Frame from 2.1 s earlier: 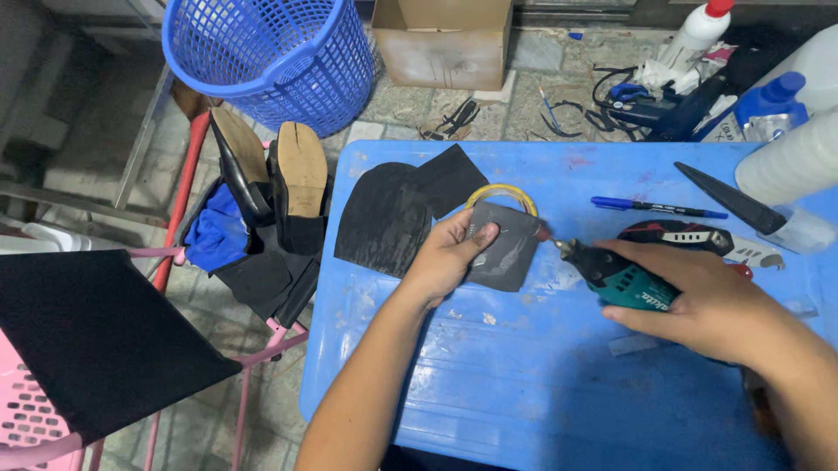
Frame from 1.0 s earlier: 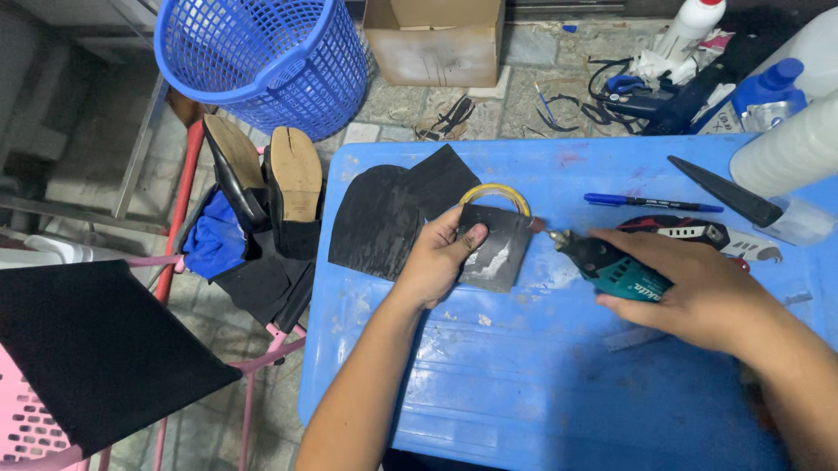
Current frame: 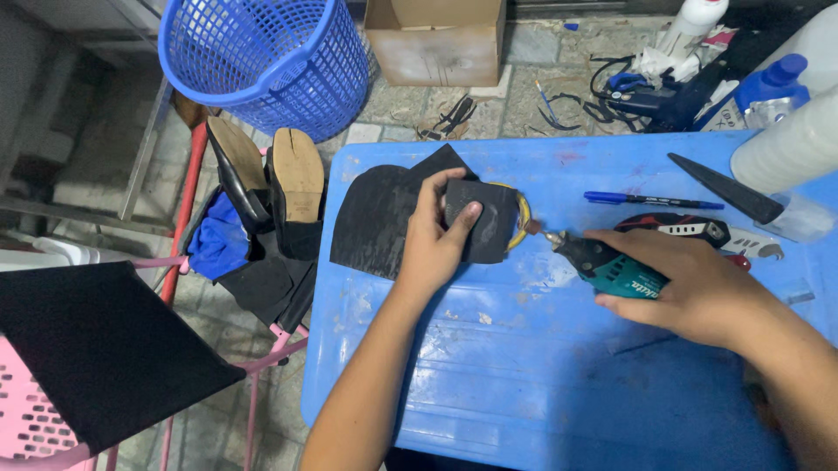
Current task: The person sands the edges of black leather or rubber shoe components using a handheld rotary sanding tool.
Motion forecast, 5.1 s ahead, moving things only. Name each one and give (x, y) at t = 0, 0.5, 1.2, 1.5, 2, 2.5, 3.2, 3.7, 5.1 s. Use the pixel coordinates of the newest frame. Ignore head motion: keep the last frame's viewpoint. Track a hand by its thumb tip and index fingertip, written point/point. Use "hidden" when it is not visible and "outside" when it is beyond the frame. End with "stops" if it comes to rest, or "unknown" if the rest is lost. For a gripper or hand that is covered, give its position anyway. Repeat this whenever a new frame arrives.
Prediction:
teal and black rotary tool: (614, 270) (612, 251) (602, 254) (598, 254) (595, 266) (594, 274) (597, 257) (597, 268) (603, 268)
black rubber heel piece: (482, 222) (500, 224) (491, 242) stops
yellow tape roll: (511, 218) (509, 214) (507, 234) (507, 235) hidden hidden hidden hidden (506, 239)
left hand: (478, 203)/(468, 177) (496, 209)/(498, 178) (494, 231)/(502, 203) (493, 229)/(499, 204) (492, 227)/(500, 204) (492, 227)/(500, 204) (492, 229)/(500, 206) (492, 227)/(502, 205) (500, 294)/(510, 199)
right hand: (598, 306)/(589, 232) (596, 284)/(598, 213) (596, 285)/(580, 215) (596, 287)/(579, 218) (592, 298)/(574, 228) (596, 304)/(570, 236) (596, 289)/(581, 221) (594, 299)/(575, 228) (598, 304)/(580, 228)

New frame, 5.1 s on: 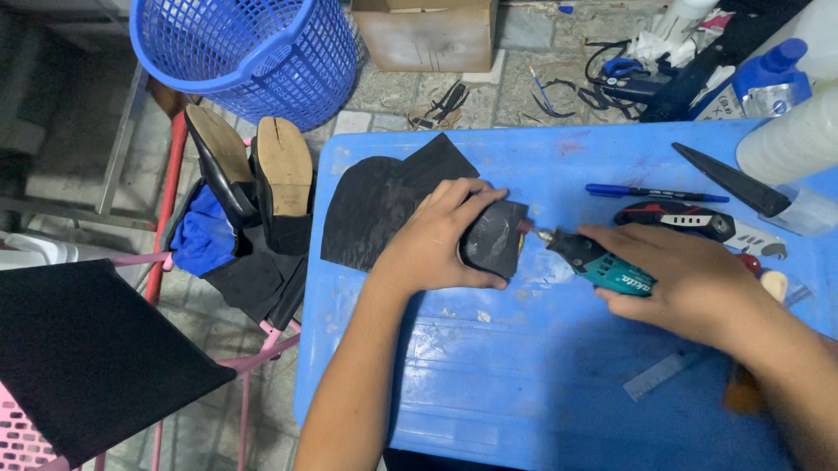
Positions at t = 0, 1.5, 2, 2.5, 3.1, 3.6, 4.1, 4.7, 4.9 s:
teal and black rotary tool: (604, 266) (595, 273) (594, 285) (599, 283) (601, 287) (606, 264) (598, 289) (595, 288) (595, 280)
right hand: (598, 302)/(579, 225) (606, 307)/(579, 245) (599, 318)/(569, 245) (605, 315)/(579, 246) (605, 320)/(576, 249) (598, 296)/(588, 221) (600, 318)/(575, 247) (600, 320)/(576, 248) (601, 311)/(582, 245)

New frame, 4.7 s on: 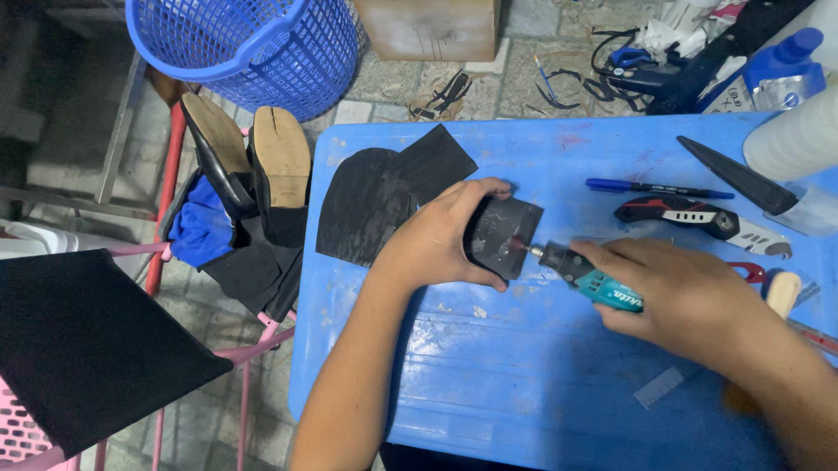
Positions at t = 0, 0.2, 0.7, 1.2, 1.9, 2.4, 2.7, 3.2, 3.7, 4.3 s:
teal and black rotary tool: (596, 283) (596, 275) (612, 267) (607, 258) (606, 267) (597, 282) (597, 283) (607, 268) (605, 280) (614, 271)
left hand: (501, 293)/(510, 190) (501, 291)/(508, 191) (493, 294)/(508, 178) (495, 290)/(512, 180) (496, 289)/(508, 179) (498, 288)/(511, 183) (498, 288)/(509, 184) (508, 277)/(511, 177) (498, 280)/(508, 177) (501, 273)/(501, 177)
right hand: (600, 316)/(577, 242) (602, 306)/(583, 239) (611, 305)/(596, 231) (611, 290)/(597, 218) (615, 303)/(597, 232) (603, 318)/(576, 243) (604, 319)/(575, 245) (614, 299)/(594, 232) (607, 311)/(581, 240) (623, 308)/(594, 229)

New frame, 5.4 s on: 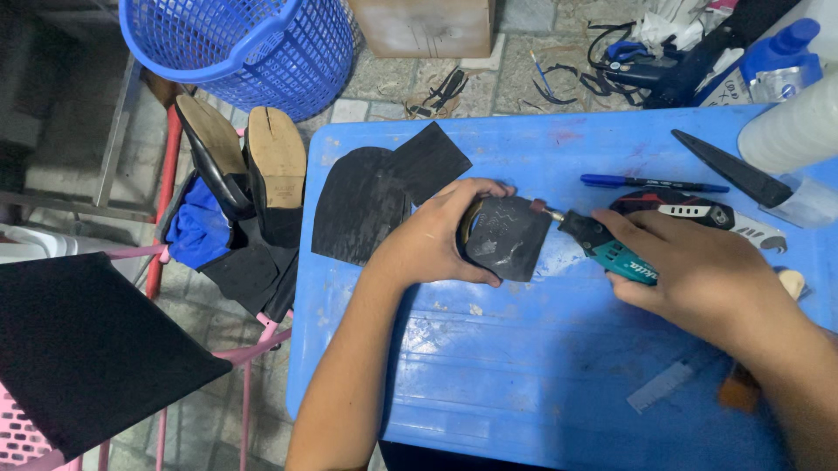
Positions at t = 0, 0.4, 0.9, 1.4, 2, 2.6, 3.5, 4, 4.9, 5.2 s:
teal and black rotary tool: (611, 253) (599, 285) (622, 254) (604, 283) (625, 262) (606, 270) (612, 268) (623, 273) (626, 245) (612, 259)
yellow tape roll: (490, 228) (489, 228) (487, 227) (499, 232) (513, 238) (513, 242) (514, 240) (515, 245) stops
left hand: (496, 289)/(503, 190) (497, 289)/(502, 191) (491, 287)/(495, 196) (487, 285)/(493, 197) (491, 288)/(516, 195) (490, 287)/(515, 199) (492, 280)/(505, 189) (488, 290)/(516, 203) stops
right hand: (619, 287)/(603, 213) (606, 314)/(576, 245) (620, 286)/(606, 212) (603, 316)/(574, 239) (620, 297)/(607, 221) (609, 304)/(586, 230) (608, 305)/(588, 226) (622, 310)/(598, 235) (625, 277)/(623, 203) (612, 290)/(598, 219)

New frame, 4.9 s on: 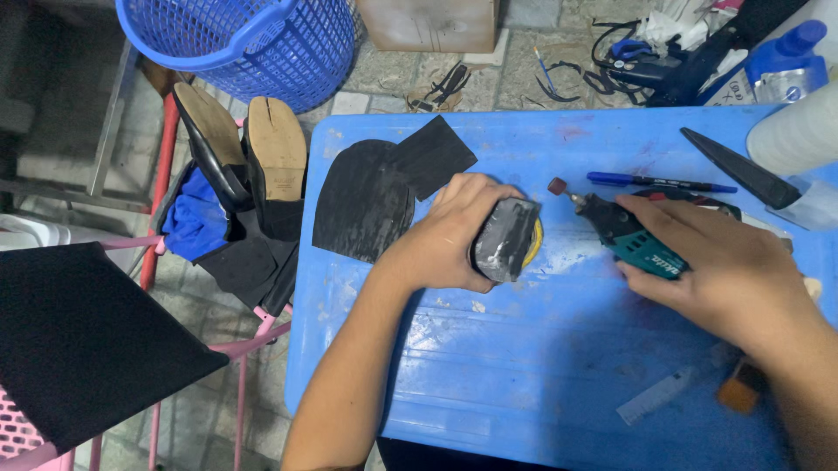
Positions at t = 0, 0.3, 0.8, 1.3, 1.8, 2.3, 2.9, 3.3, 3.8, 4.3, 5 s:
teal and black rotary tool: (632, 242) (617, 256) (629, 249) (602, 274) (627, 262) (612, 275) (613, 262) (606, 270) (606, 295) (607, 301) (611, 283)
yellow tape roll: (522, 241) (523, 243) (526, 242) (526, 243) (522, 242) (522, 239) (523, 235) (510, 232) stops
left hand: (491, 287)/(522, 201) (490, 289)/(523, 203) (494, 285)/(521, 203) (495, 284)/(520, 207) (513, 302)/(530, 195) (514, 302)/(529, 196) (511, 302)/(530, 176) (494, 286)/(517, 178) (493, 285)/(516, 177) (493, 281)/(513, 174) (489, 278)/(509, 172)
right hand: (630, 275)/(630, 200) (616, 287)/(604, 216) (627, 281)/(621, 206) (600, 304)/(580, 236) (625, 292)/(609, 220) (618, 308)/(590, 235) (615, 299)/(597, 224) (610, 305)/(586, 233) (617, 326)/(577, 255) (620, 329)/(576, 267) (619, 313)/(588, 243)

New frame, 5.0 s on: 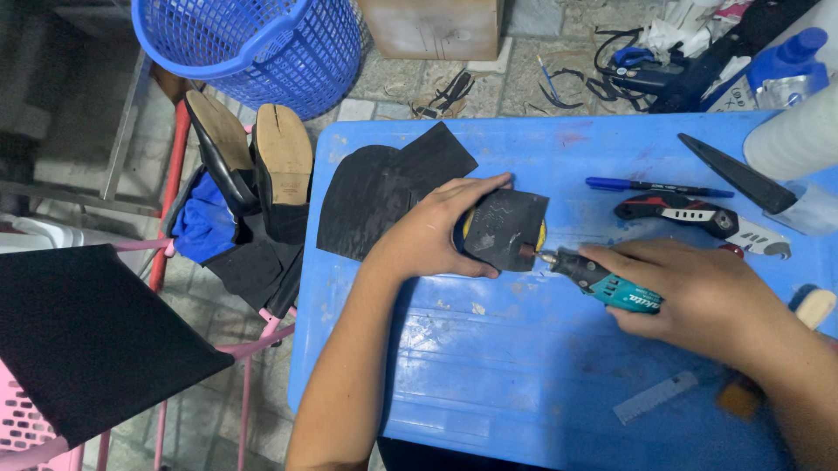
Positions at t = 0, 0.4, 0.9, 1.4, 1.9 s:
teal and black rotary tool: (611, 287) (611, 287) (616, 257) (608, 259) (600, 285)
right hand: (620, 316)/(589, 246) (614, 320)/(583, 244) (615, 290)/(608, 217) (604, 287)/(592, 217) (604, 319)/(572, 243)

